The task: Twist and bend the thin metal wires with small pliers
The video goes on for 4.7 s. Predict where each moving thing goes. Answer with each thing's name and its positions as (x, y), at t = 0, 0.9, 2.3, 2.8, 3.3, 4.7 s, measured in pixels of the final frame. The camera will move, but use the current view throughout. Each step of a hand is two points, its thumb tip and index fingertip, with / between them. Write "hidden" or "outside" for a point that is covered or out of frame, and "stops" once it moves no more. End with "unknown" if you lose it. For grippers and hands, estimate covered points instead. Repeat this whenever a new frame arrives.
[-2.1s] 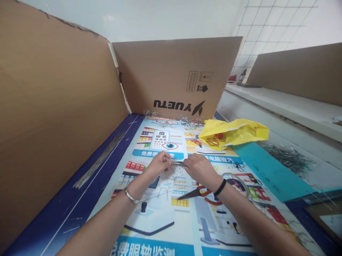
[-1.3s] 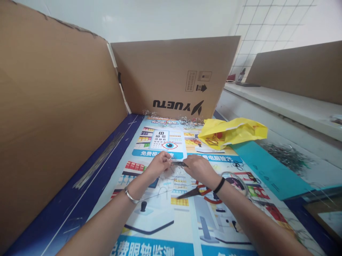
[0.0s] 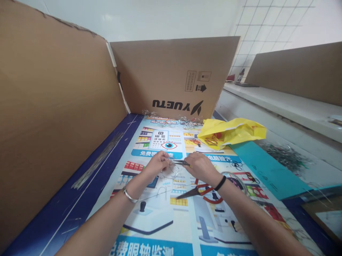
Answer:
small metal pliers: (183, 163) (186, 161) (187, 163) (184, 164) (169, 151) (180, 157)
thin silver wire piece: (171, 162) (172, 161) (174, 163) (173, 164) (161, 154) (168, 157)
left hand: (173, 162)/(169, 158) (172, 163)/(169, 159) (173, 166)/(172, 163) (173, 167)/(170, 166) (163, 154)/(159, 155) (173, 160)/(172, 155)
right hand: (185, 165)/(187, 165) (185, 162)/(189, 164) (189, 164)/(192, 166) (186, 166)/(190, 167) (172, 151)/(176, 152) (180, 159)/(184, 160)

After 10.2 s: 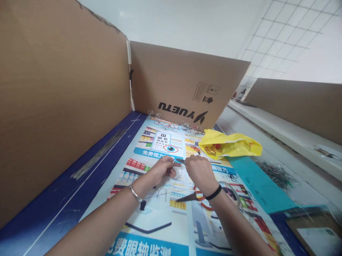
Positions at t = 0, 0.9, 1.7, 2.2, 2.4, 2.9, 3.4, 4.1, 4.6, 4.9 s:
left hand: (178, 165)/(174, 162) (177, 161)/(174, 159) (176, 161)/(175, 159) (178, 163)/(179, 161) (179, 163)/(178, 161) (178, 162)/(176, 161) (177, 160)/(175, 158) (175, 159)/(173, 157) stops

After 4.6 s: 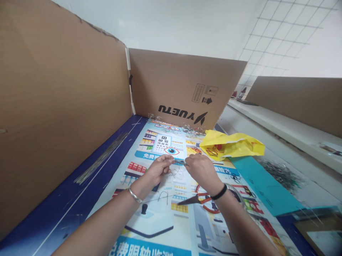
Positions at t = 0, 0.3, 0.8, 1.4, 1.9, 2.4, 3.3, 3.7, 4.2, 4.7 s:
small metal pliers: (183, 162) (183, 162) (182, 162) (183, 163) (183, 163) (183, 163) (185, 165) (188, 167) (186, 169) (182, 171)
thin silver wire piece: (174, 161) (174, 161) (173, 162) (173, 162) (173, 162) (173, 162) (173, 163) (176, 168) (174, 168) (172, 166)
left hand: (174, 161)/(173, 159) (174, 160)/(173, 159) (174, 161)/(172, 159) (175, 161)/(173, 159) (175, 161)/(173, 160) (173, 161)/(172, 159) (174, 161)/(173, 161) (174, 161)/(176, 165) (175, 166)/(173, 166) (173, 170)/(173, 165)
right hand: (188, 163)/(190, 167) (188, 164)/(190, 167) (188, 164)/(189, 167) (187, 164)/(190, 166) (188, 165)/(190, 167) (188, 164)/(190, 167) (186, 167)/(188, 170) (189, 170)/(192, 173) (188, 172)/(190, 173) (185, 174)/(185, 176)

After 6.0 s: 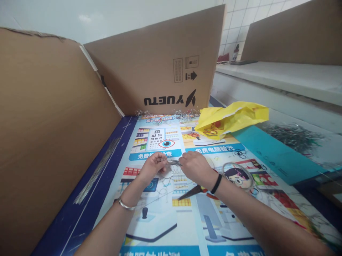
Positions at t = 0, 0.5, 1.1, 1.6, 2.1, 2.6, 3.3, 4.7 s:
small metal pliers: (177, 163) (177, 163) (178, 164) (178, 164) (179, 164) (180, 163) (180, 161) (188, 163)
thin silver wire piece: (167, 162) (167, 163) (167, 163) (164, 159) (145, 152) (159, 156) (164, 158) (158, 156)
left hand: (169, 161)/(166, 160) (169, 161)/(166, 160) (169, 162)/(165, 160) (169, 160)/(167, 154) (145, 147)/(147, 156) (159, 155)/(157, 160) (164, 160)/(162, 153) (157, 155)/(156, 158)
right hand: (184, 165)/(183, 167) (183, 166)/(183, 167) (184, 166)/(184, 167) (183, 166)/(183, 167) (182, 165)/(184, 166) (181, 164)/(184, 165) (181, 165)/(182, 162) (191, 163)/(194, 166)

